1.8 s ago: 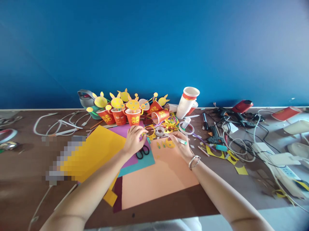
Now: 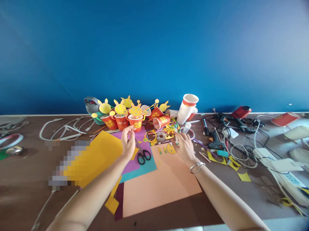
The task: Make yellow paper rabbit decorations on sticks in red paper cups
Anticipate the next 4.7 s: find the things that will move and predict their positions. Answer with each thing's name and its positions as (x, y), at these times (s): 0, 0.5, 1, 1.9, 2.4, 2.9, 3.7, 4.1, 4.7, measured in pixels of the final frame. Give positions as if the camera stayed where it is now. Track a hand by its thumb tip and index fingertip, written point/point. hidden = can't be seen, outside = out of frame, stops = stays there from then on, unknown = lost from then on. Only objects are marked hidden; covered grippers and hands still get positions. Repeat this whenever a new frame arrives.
red paper cup with straws: (162, 122) (162, 122) (162, 122) (163, 119) (145, 132) (151, 138) (153, 142) (153, 142) (152, 140)
white and teal marker pen: (177, 139) (175, 127) (175, 127) hidden hidden hidden hidden hidden hidden
left hand: (133, 131)/(133, 127) (134, 132)/(131, 125) (133, 133)/(130, 125) (138, 133)/(137, 126) (153, 141)/(149, 130) (154, 148)/(152, 130) (156, 146)/(153, 136) unknown
right hand: (174, 138)/(173, 133) (179, 142)/(172, 132) (171, 140)/(167, 140) (167, 123)/(162, 122) (147, 140)/(145, 140) (156, 130)/(154, 128) (165, 123)/(164, 120) (194, 136)/(194, 140) (192, 138)/(189, 139)

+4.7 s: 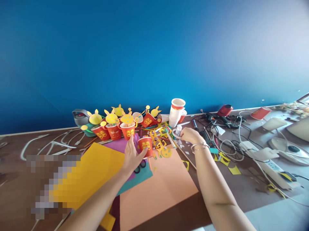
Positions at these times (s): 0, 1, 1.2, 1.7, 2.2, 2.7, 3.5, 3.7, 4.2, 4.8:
white tape roll: (178, 133) (150, 136) (149, 140) (138, 151) (143, 144) (148, 140) (149, 144) stops
left hand: (145, 147)/(132, 134) (145, 151)/(145, 138) (143, 149)/(143, 136) (142, 143)/(143, 143) unknown
right hand: (184, 140)/(181, 141) (150, 144)/(148, 144) (149, 148)/(149, 150) (155, 137)/(148, 129) (150, 145)/(146, 143) (152, 139)/(152, 140) (153, 136)/(152, 142) (153, 136)/(153, 142) stops

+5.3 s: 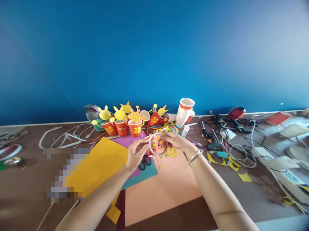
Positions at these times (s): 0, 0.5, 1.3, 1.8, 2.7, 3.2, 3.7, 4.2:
white tape roll: (158, 144) (152, 139) (159, 135) (158, 138) (187, 127) (172, 128) stops
small strip of white tape: hidden hidden (147, 140) (142, 145) (145, 138) (147, 137) (150, 135) (150, 137)
left hand: (149, 145)/(148, 142) (144, 140)/(144, 140) (145, 143)/(146, 146) (146, 145)/(147, 147) (144, 140)/(145, 139) (145, 140)/(146, 140) (150, 143)/(152, 139) (152, 145)/(142, 131)
right hand: (159, 136)/(159, 143) (149, 146)/(151, 144) (155, 144)/(157, 150) (155, 145)/(159, 153) (185, 129)/(184, 133) (170, 134)/(168, 137) (155, 138)/(154, 141) (155, 137)/(154, 132)

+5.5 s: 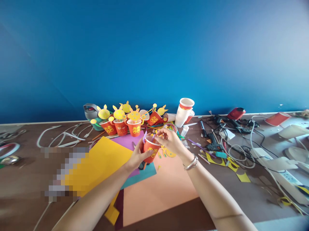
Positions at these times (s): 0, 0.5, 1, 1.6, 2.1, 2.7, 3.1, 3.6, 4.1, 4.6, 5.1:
red paper cup with straws: (151, 151) (150, 149) (151, 156) (150, 157) (152, 158) (152, 158) (155, 160) (155, 166) (155, 165) (151, 154) (151, 150)
left hand: (153, 149)/(149, 133) (152, 148)/(148, 133) (151, 143)/(150, 144) (153, 143)/(150, 143) (154, 145)/(151, 145) (154, 143)/(152, 146) (154, 146)/(156, 147) (155, 151)/(154, 155) (156, 151)/(155, 152) (151, 143)/(150, 145) (151, 144)/(154, 145)
right hand: (156, 137)/(158, 136) (160, 137)/(159, 139) (154, 139)/(155, 143) (153, 141)/(154, 145) (155, 142)/(156, 146) (156, 142)/(156, 146) (154, 145)/(156, 143) (154, 154)/(157, 152) (154, 150)/(158, 149) (156, 143)/(154, 146) (156, 143)/(153, 146)

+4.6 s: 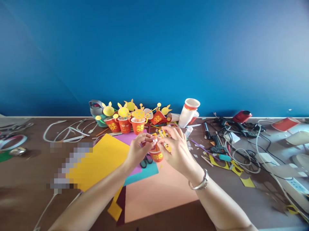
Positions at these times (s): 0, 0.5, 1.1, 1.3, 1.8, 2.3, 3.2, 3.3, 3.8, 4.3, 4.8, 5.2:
red paper cup with straws: (156, 152) (156, 148) (156, 145) (156, 145) (157, 146) (156, 146) (158, 149) (158, 151) (158, 154) (155, 139) (149, 138) (149, 138)
left hand: (155, 142)/(154, 144) (155, 142)/(158, 144) (154, 142)/(158, 143) (154, 143)/(158, 143) (154, 144)/(159, 144) (153, 145)/(158, 143) (154, 144)/(156, 143) (154, 143)/(155, 143) (156, 142)/(155, 142) (157, 143)/(156, 133) (151, 140)/(149, 134) (152, 140)/(149, 135)
right hand: (160, 142)/(158, 145) (160, 142)/(156, 145) (159, 142)/(157, 147) (159, 142)/(158, 148) (160, 143)/(160, 150) (159, 143)/(158, 149) (164, 142)/(163, 148) (170, 135)/(168, 142) (158, 142)/(156, 133) (168, 126)/(166, 125) (182, 138)/(181, 138) (178, 139)/(174, 134)

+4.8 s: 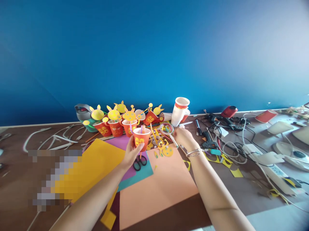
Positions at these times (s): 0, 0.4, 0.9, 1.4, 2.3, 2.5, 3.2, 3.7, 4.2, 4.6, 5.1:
red paper cup with straws: (141, 140) (142, 140) (143, 140) (144, 140) (145, 141) (145, 141) (145, 139) (144, 139) (144, 139) (146, 142) (153, 148)
small white glue bottle: (182, 127) (182, 127) (182, 127) (177, 124) (160, 133) (161, 132) (181, 126) stops
round yellow paper rabbit face: (168, 152) (168, 152) (168, 152) (168, 152) (168, 152) (168, 152) (168, 152) (168, 152) (171, 148) (173, 144) (158, 130)
right hand: (175, 137)/(174, 137) (171, 138)/(167, 134) (188, 134)/(190, 140) (173, 127)/(175, 125) (157, 135)/(155, 127) (158, 134)/(157, 127) (178, 128)/(181, 125) (170, 150)/(170, 146) unknown

